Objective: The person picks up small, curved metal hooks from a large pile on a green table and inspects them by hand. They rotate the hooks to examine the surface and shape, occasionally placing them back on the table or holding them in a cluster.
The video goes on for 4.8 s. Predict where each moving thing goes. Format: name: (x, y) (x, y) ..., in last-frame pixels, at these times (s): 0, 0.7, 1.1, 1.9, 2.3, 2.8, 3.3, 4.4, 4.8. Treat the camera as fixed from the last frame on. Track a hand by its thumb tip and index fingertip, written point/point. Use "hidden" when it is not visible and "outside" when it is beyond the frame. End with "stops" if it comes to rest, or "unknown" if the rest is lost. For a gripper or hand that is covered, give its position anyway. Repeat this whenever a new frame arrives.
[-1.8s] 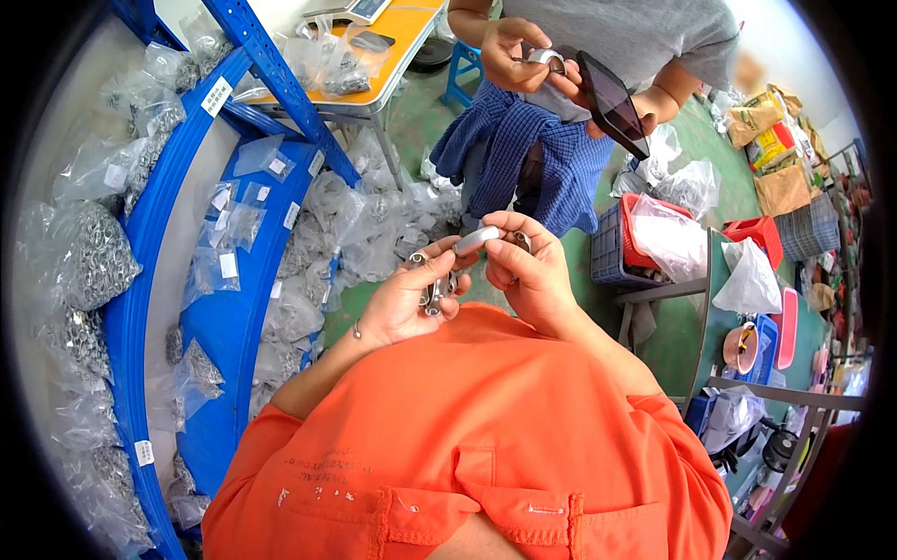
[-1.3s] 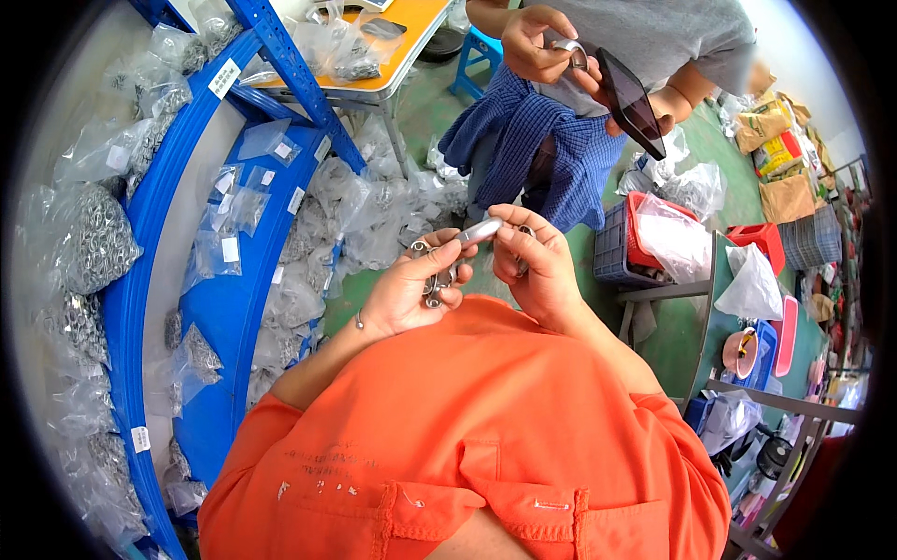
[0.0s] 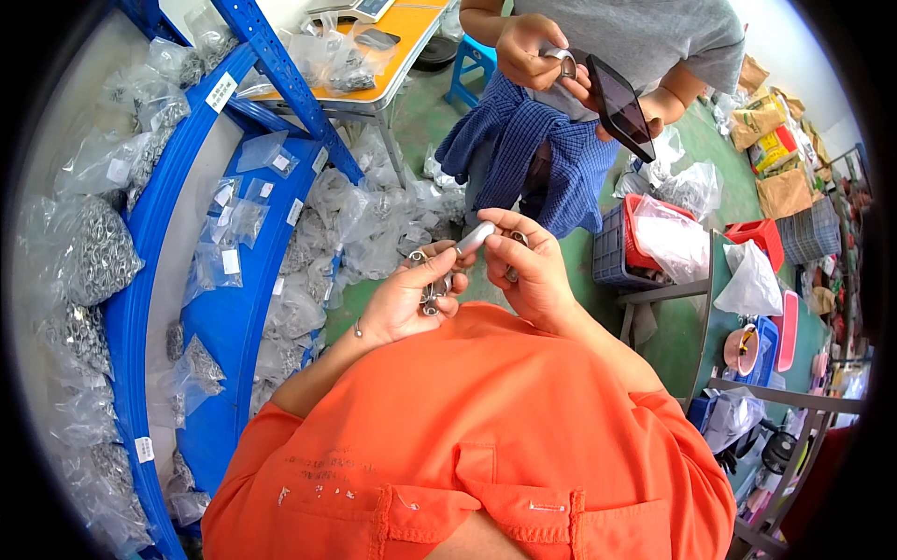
bunch of metal hooks: (433, 284) (448, 273) (451, 271) (445, 261) (442, 266) (435, 268) (437, 260) (429, 248) (429, 251)
bunch of metal hooks: (514, 255) (516, 253) (521, 239) (556, 201) (557, 204) (561, 154) (555, 152) (503, 235) (513, 239)
curved silver hook: (475, 238) (485, 226) (489, 221) (529, 173) (546, 168) (543, 142) (536, 141) hidden hidden
left hand: (443, 250)/(453, 245) (460, 233)/(471, 231) (467, 236)/(468, 235) (458, 269)/(461, 234) (455, 262)/(455, 236) (448, 265)/(450, 240) (444, 252)/(445, 241) (435, 233)/(448, 224) (445, 235)/(453, 224)
right hand: (494, 239)/(484, 217) (505, 216)/(490, 202) (495, 231)/(492, 199) (540, 180)/(543, 149) (566, 172)/(546, 144) (534, 139)/(575, 93) (528, 143)/(565, 93) (473, 233)/(475, 216) (483, 237)/(485, 207)

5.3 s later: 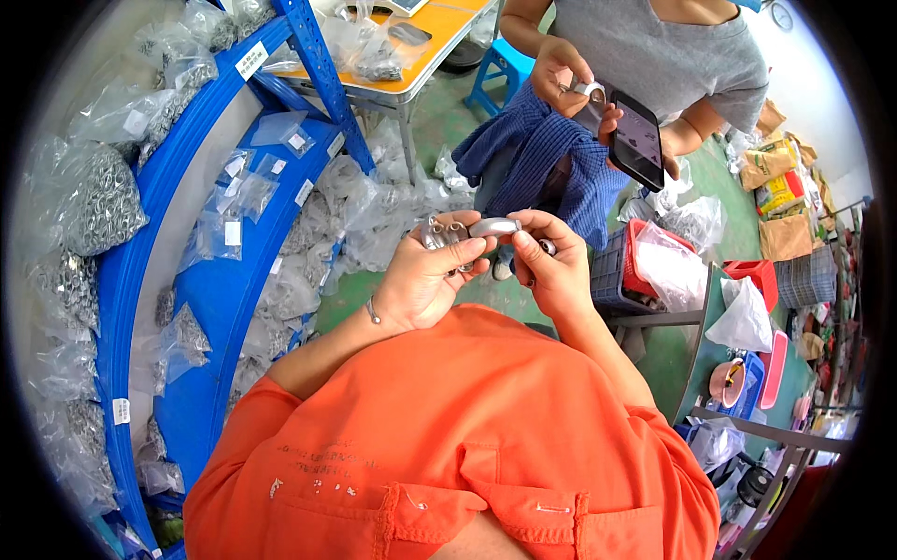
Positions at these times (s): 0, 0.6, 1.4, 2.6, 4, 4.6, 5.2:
bunch of metal hooks: (444, 241) (450, 247) (452, 245) (464, 232) (446, 240) stops
bunch of metal hooks: (542, 251) (546, 265) (550, 250) (520, 262) (538, 255) stops
curved silver hook: hidden hidden hidden (475, 230) (500, 214) (501, 221) (505, 230)
left hand: (472, 239)/(473, 217) (465, 232)/(471, 225) (475, 239)/(476, 217) (447, 203)/(485, 193) (465, 219)/(477, 218) (465, 226)/(477, 213) (468, 228)/(477, 219)
right hand: (518, 234)/(511, 220) (532, 231)/(515, 222) (526, 232)/(522, 217) (494, 259)/(494, 239) (522, 231)/(515, 216) (525, 231)/(520, 211) (523, 239)/(526, 215)

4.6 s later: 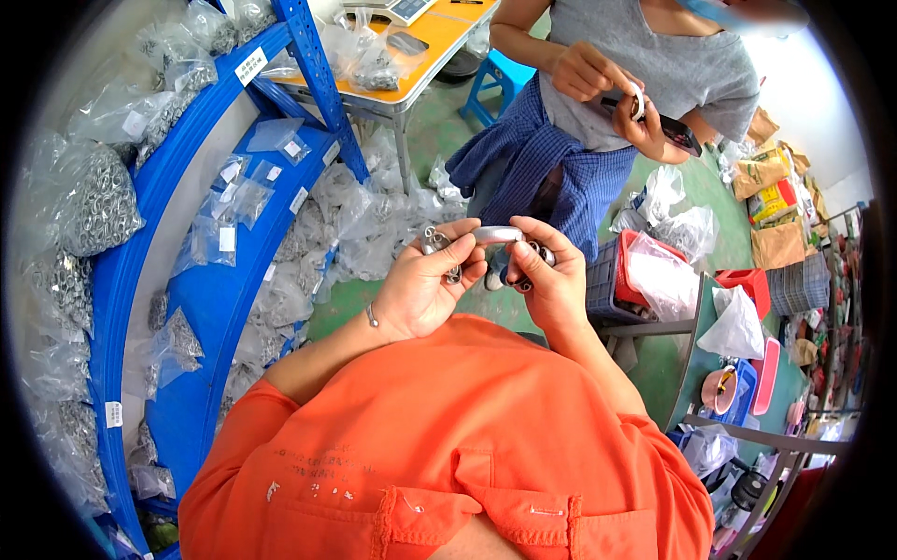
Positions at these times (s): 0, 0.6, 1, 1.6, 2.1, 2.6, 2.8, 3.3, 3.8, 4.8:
bunch of metal hooks: (442, 252) (445, 258) (443, 259) (457, 250) (455, 268) (456, 277) (458, 278) (451, 276) stops
bunch of metal hooks: (534, 265) (538, 266) (535, 266) (555, 249) (559, 250) (575, 245) (584, 249) (583, 235) (524, 260) (537, 258)
curved silver hook: (496, 234) (499, 242) (498, 249) (539, 208) (543, 210) (564, 200) (581, 209) hidden hidden hidden
curved silver hook: hidden hidden hidden hidden (461, 254) (469, 255) (473, 257) (481, 248) (487, 239) (493, 232)
left hand: (461, 238)/(473, 225) (463, 241)/(472, 231) (464, 242)/(468, 232) (444, 230)/(462, 218) (452, 232)/(469, 227) (459, 240)/(471, 233) stops
right hand: (520, 243)/(514, 224) (518, 252)/(521, 228) (517, 251)/(520, 228) (568, 215)/(544, 216) (574, 214)/(555, 218) (593, 211)/(572, 209) (609, 213)/(593, 208) (602, 207)/(597, 205) (496, 251)/(494, 234) (518, 244)/(510, 231)

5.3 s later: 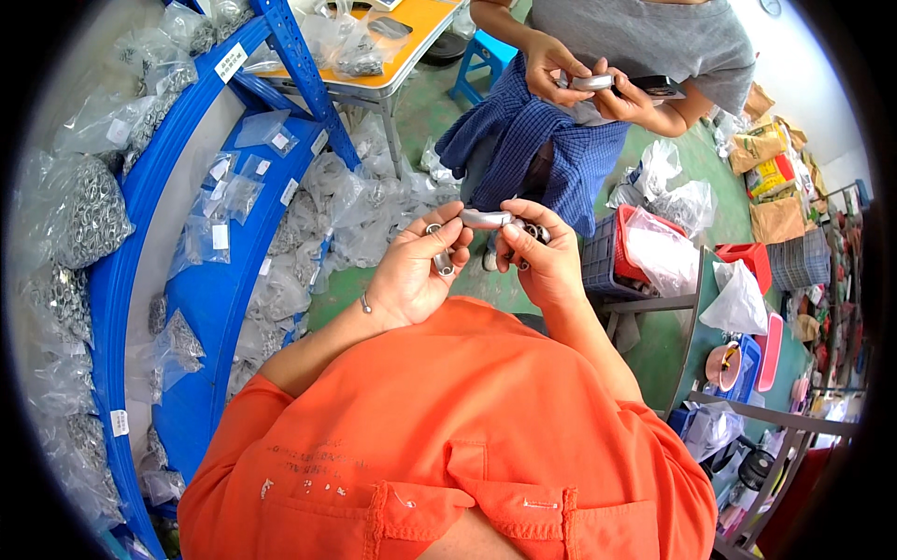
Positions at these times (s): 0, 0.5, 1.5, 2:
bunch of metal hooks: (443, 259) (472, 211) (512, 199) (500, 196)
bunch of metal hooks: (531, 238) (546, 217) (565, 218) (557, 221)
curved silver hook: (485, 218) (516, 187) (568, 189) (550, 189)
left hand: (449, 223)/(456, 208) (488, 178)/(492, 168) (509, 179)/(514, 164) (490, 170)/(495, 156)
right hand: (509, 228)/(505, 206) (532, 198)/(531, 180) (585, 201)/(581, 195) (585, 192)/(565, 182)

